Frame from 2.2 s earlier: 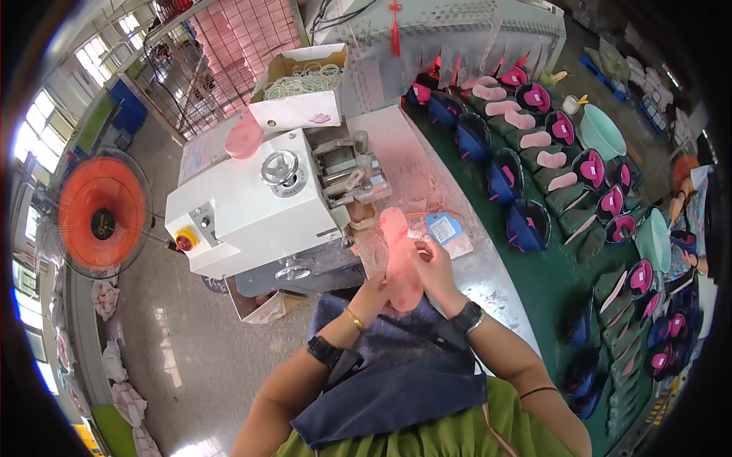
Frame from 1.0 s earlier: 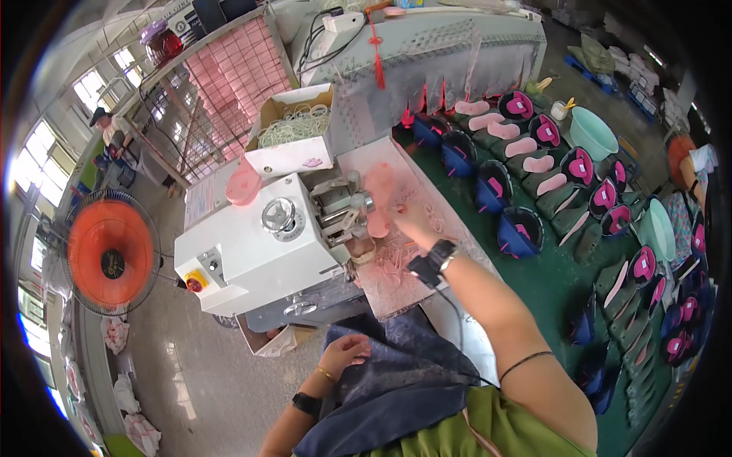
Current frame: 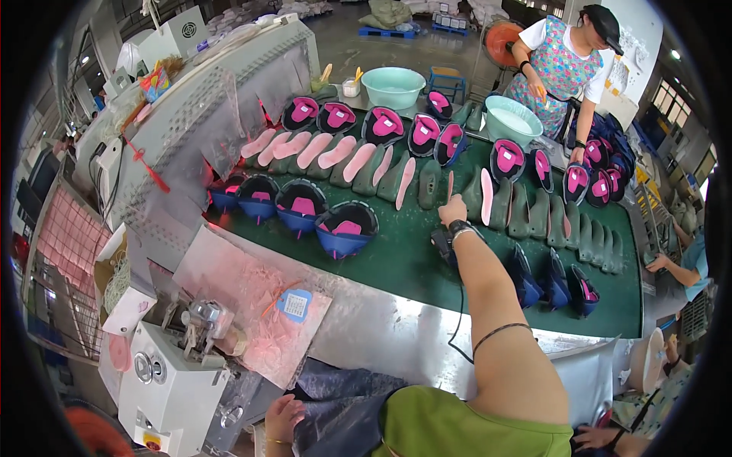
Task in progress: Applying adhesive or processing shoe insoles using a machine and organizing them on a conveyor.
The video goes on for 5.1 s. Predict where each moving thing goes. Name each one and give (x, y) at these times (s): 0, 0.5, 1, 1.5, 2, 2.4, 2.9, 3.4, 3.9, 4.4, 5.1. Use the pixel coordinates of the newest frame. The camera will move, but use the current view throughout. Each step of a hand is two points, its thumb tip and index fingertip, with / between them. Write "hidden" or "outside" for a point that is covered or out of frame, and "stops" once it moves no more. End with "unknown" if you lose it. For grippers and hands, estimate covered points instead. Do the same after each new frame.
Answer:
left hand: (291, 403)/(292, 398) (288, 410)/(288, 405) (270, 430)/(268, 424) outside outside outside outside outside outside (117, 398)/(121, 396) (154, 359)/(157, 360)
right hand: (445, 206)/(451, 201) (388, 237)/(392, 226) (272, 297)/(269, 291) (121, 238)/(124, 234) (97, 409)/(96, 405) outside outside outside (131, 432)/(135, 434) (135, 381)/(138, 379) (138, 366)/(142, 364)

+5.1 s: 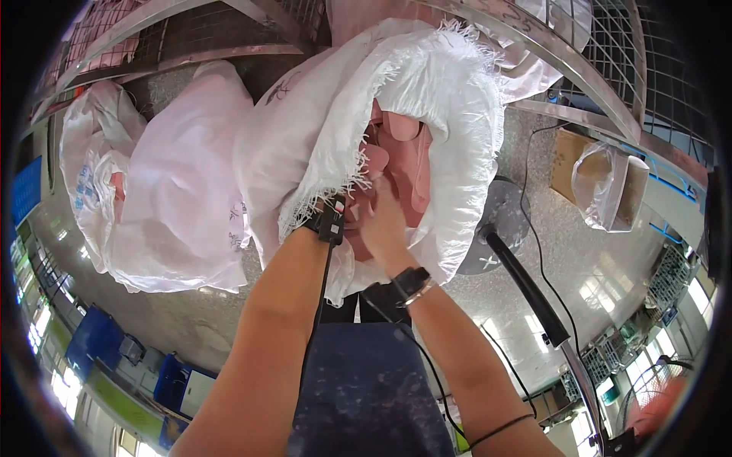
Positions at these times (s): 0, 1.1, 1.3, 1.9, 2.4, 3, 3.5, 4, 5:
large stack of pink insoles: hidden (352, 281) (353, 284) (377, 261) (353, 257) (350, 280) (345, 291) (348, 296) (332, 356)
small stack of pink insoles: hidden hidden hidden hidden hidden hidden hidden (463, 181) (421, 250)
left hand: (364, 145)/(361, 146) (348, 273)/(341, 243) (348, 277)/(343, 247) (369, 269)/(375, 233) (342, 265)/(335, 230) (337, 281)/(328, 245) (332, 288)/(328, 253) (332, 299)/(331, 264) (321, 352)/(327, 327)
right hand: (365, 200)/(373, 180) (419, 188)/(449, 169) (423, 179)/(446, 158) (433, 237)/(442, 225) (414, 176)/(417, 160) (439, 180)/(480, 172) (460, 189)/(496, 173) (471, 168)/(498, 167) (411, 275)/(440, 245)

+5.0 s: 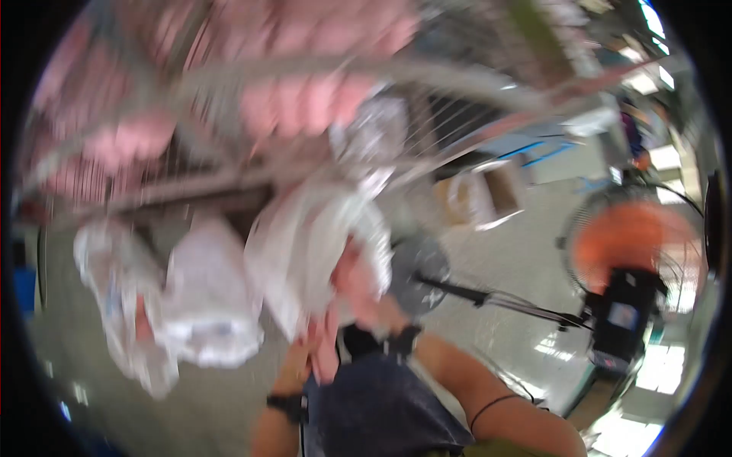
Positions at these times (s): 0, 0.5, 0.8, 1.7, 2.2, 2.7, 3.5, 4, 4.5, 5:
large stack of pink insoles: (324, 346) (431, 379) (518, 371) (585, 213) (587, 138) (575, 77) (567, 61) (582, 71) (571, 54) (572, 63)
small stack of pink insoles: (359, 288) (474, 380) (529, 372) (620, 239) (599, 115) (557, 37) (548, 38) stops
left hand: (316, 342)/(316, 331) (458, 375)/(452, 367) (519, 378)/(511, 372) (588, 215)/(581, 211) (589, 139)/(583, 136) (578, 80)/(566, 72) (572, 69)/(560, 57) (584, 75)/(576, 67) (568, 75)/(563, 72) (572, 57)/(562, 53)
right hand: (358, 302)/(370, 282) (477, 394)/(469, 392) (527, 381)/(522, 377) (620, 249)/(616, 245) (604, 123)/(598, 118) (566, 51)/(563, 41) (562, 39)/(552, 38) (589, 71)/(579, 71) (575, 52)/(568, 52) (577, 62)/(568, 63)

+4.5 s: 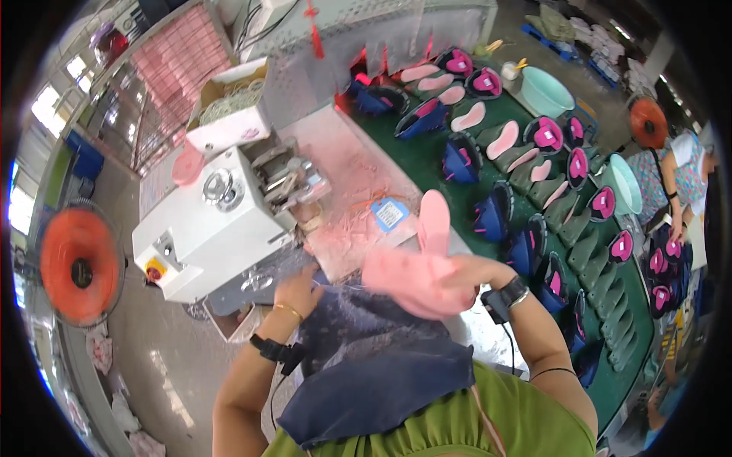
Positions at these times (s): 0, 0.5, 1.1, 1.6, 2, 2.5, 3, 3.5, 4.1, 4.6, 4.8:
large stack of pink insoles: (416, 282) (344, 277) (347, 304) (342, 312) (325, 312) (324, 320) (323, 314) (330, 313) (340, 278) (334, 318) (329, 316)
pink insole: hidden hidden hidden (345, 226) (331, 177) (327, 155) (540, 186) (598, 241) hidden hidden hidden
pink insole: hidden hidden hidden hidden hidden hidden hidden hidden hidden (341, 209) (335, 183)
left hand: (325, 288)/(315, 272) (318, 250)/(340, 243) (329, 257)/(348, 271) (322, 283)/(354, 289) (308, 287)/(335, 291) (306, 302)/(333, 305) (310, 290)/(332, 295) (322, 298)/(339, 296) (341, 260)/(346, 258) (327, 298)/(348, 298) (320, 296)/(344, 297)
right hand: (433, 288)/(425, 277) (360, 284)/(358, 279) (356, 285)/(364, 283) (352, 209)/(356, 204) (354, 203)/(357, 196) (331, 172)/(330, 179) (526, 205)/(527, 205) (586, 262)/(591, 259) (361, 274)/(365, 266) (344, 199)/(350, 182) (350, 198)/(354, 182)

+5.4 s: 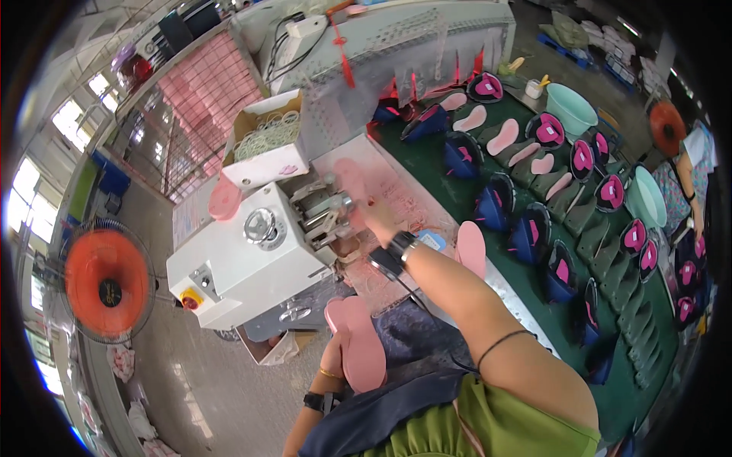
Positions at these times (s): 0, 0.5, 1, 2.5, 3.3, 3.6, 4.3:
large stack of pink insoles: (357, 343) (357, 329) (373, 313) (360, 343) (381, 324) (368, 338) (370, 343)
pink insole: (353, 192) (568, 212) (580, 213) stops
pink insole: hidden hidden hidden (398, 162) (605, 253) stops
pink insole: hidden hidden hidden hidden hidden (393, 285) (387, 238)
left hand: (346, 330)/(358, 326) (348, 319)/(360, 310) (371, 310)/(376, 305) (347, 331)/(359, 328) (376, 323)/(385, 316) (367, 322)/(379, 321) (362, 324)/(383, 325)
right hand: (360, 202)/(363, 208) (552, 226)/(559, 227) (443, 255)/(443, 261) (392, 183)/(386, 189) (520, 249)/(518, 248) (398, 283)/(400, 279) (409, 234)/(417, 230)

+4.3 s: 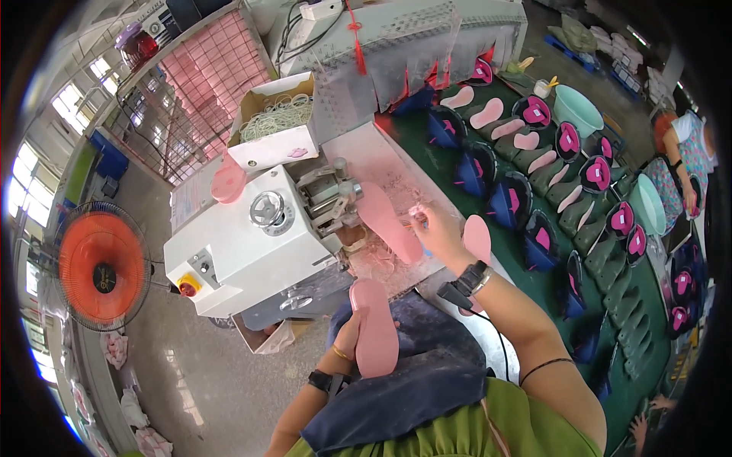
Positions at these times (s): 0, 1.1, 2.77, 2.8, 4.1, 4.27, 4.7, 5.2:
large stack of pink insoles: (374, 328) (375, 310) (360, 337) (361, 338) (382, 318) (384, 313) (362, 346) (364, 335)
pink insole: (388, 222) (610, 253) (610, 246) stops
pink insole: hidden hidden (383, 162) (390, 160) (610, 265) stops
left hand: (366, 308)/(386, 309) (371, 302)/(382, 297) (346, 323)/(358, 320) (346, 324)/(358, 321) (377, 314)/(386, 308) (375, 308)/(381, 304) (350, 326)/(376, 327) (357, 315)/(377, 315)
right hand: (410, 217)/(417, 214) (602, 267)/(606, 262) (375, 181)/(374, 186) (378, 177)/(374, 183) (506, 248)/(503, 248) (418, 296)/(422, 295) (380, 223)/(386, 215) (417, 219)/(422, 208)

